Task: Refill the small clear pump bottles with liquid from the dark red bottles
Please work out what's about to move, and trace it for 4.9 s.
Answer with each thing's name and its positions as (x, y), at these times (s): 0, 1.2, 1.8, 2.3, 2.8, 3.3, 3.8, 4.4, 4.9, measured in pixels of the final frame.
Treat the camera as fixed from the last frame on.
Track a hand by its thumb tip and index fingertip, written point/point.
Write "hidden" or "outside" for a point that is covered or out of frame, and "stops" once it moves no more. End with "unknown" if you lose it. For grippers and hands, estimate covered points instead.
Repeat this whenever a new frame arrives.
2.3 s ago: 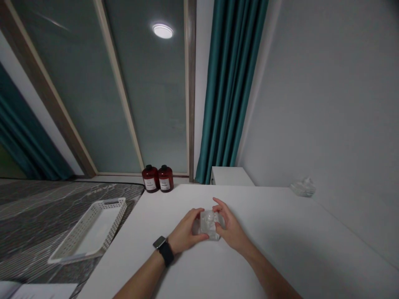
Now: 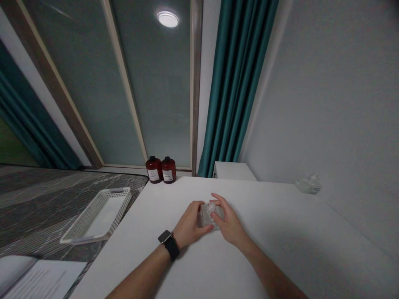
small clear square bottle: (210, 217) (213, 219) (213, 221) (212, 226) stops
white pump head with tube: (212, 208) (214, 210) (214, 212) (214, 216) stops
left hand: (210, 227)/(207, 206) (207, 225)/(206, 210) (213, 230)/(215, 206) (212, 235)/(217, 213) (217, 239)/(211, 211) (211, 239)/(210, 213) (203, 233)/(208, 211) (204, 235)/(207, 213) (205, 237)/(207, 214)
right hand: (212, 213)/(211, 195) (219, 220)/(211, 202) (218, 220)/(210, 205) (218, 222)/(208, 209) (211, 219)/(206, 211) (211, 217)/(205, 209) (208, 225)/(204, 206) (209, 218)/(202, 209) (212, 223)/(204, 209)

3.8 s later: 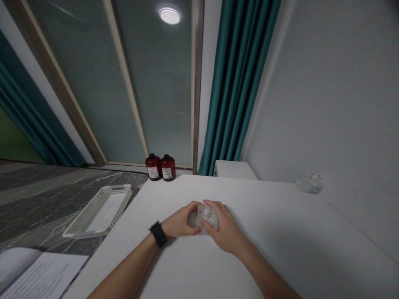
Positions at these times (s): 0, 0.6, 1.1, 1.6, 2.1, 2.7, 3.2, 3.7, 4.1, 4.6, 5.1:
right hand: (206, 222)/(202, 203) (207, 216)/(200, 206) (209, 220)/(201, 206) (209, 221)/(202, 206) (208, 223)/(203, 206) (206, 219)/(207, 215) (208, 217)/(206, 213) (207, 223)/(205, 201) (207, 219)/(201, 207) (212, 218)/(203, 201) (214, 209)/(210, 204)

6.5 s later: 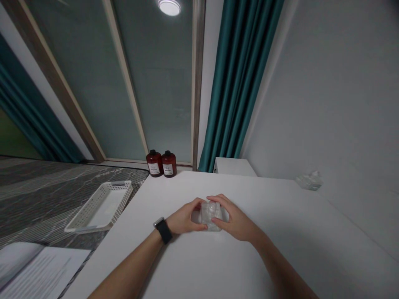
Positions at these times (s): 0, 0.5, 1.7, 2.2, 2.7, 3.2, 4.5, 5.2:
small clear square bottle: (211, 216) (211, 215) (216, 215) (214, 214) (215, 212) (227, 211) (274, 184) (290, 177)
white pump head with tube: (212, 208) (213, 206) (217, 206) (214, 205) (218, 204) (229, 204) (277, 179) (294, 172)
left hand: (207, 229)/(209, 207) (208, 229)/(210, 207) (216, 229)/(215, 202) (213, 226)/(212, 205) (214, 225)/(213, 206) (226, 224)/(225, 202) (272, 193)/(271, 181) (291, 183)/(285, 174)
right hand: (213, 219)/(205, 200) (212, 213)/(207, 197) (217, 212)/(212, 191) (215, 211)/(211, 191) (219, 219)/(214, 196) (235, 222)/(231, 194) (307, 191)/(308, 188) (312, 192)/(318, 188)

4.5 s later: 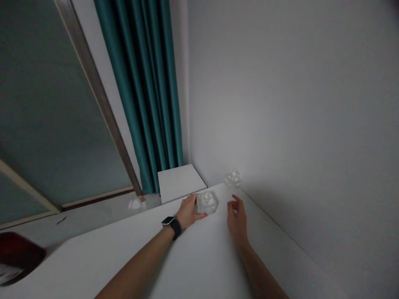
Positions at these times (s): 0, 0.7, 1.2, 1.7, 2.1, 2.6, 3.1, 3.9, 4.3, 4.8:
small clear square bottle: (206, 203) (221, 184) stops
white pump head with tube: (207, 197) (223, 178) stops
left hand: (205, 215)/(202, 200) (222, 192)/(216, 183) (224, 193)/(217, 183) (221, 195)/(218, 181) (221, 195)/(217, 180) (220, 198)/(213, 181) (204, 211)/(203, 200) (138, 261)/(141, 244) outside/(105, 288) outside
right hand: (231, 204)/(232, 197) (234, 204)/(238, 196) (234, 205)/(238, 196) (235, 205)/(239, 196) (234, 205)/(239, 196) (233, 204)/(237, 195) (230, 205)/(232, 196) (161, 247)/(164, 228) (128, 280)/(135, 252) (129, 279)/(136, 251)

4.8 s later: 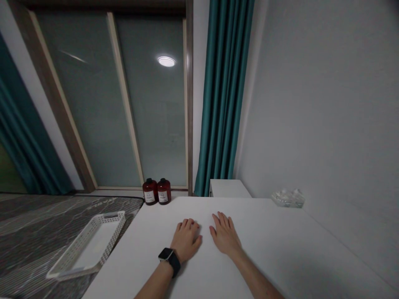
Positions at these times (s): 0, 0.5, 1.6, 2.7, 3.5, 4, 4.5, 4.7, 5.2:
small clear square bottle: (281, 199) (281, 199) (281, 199) (281, 199) (271, 208) (269, 209) (251, 216) (235, 218) (221, 215)
white pump head with tube: (284, 193) (284, 193) (284, 193) (284, 193) (271, 201) (269, 200) (252, 207) (235, 210) (219, 207)
small clear pump bottle: (295, 199) (295, 199) (295, 199) (295, 199) (285, 210) (282, 209) (264, 213) (248, 216) (235, 222)
left hand: (199, 237)/(200, 230) (195, 241)/(198, 232) (197, 242)/(202, 233) (228, 223)/(228, 216) (278, 209)/(270, 198) (276, 209)/(267, 200) (258, 219)/(252, 206) (240, 224)/(235, 210) (221, 219)/(221, 210)
right hand: (212, 227)/(213, 216) (216, 227)/(214, 218) (214, 240)/(205, 231) (240, 212)/(236, 206) (289, 212)/(281, 200) (284, 207)/(277, 199) (269, 217)/(259, 204) (252, 223)/(243, 208) (237, 231)/(230, 215)

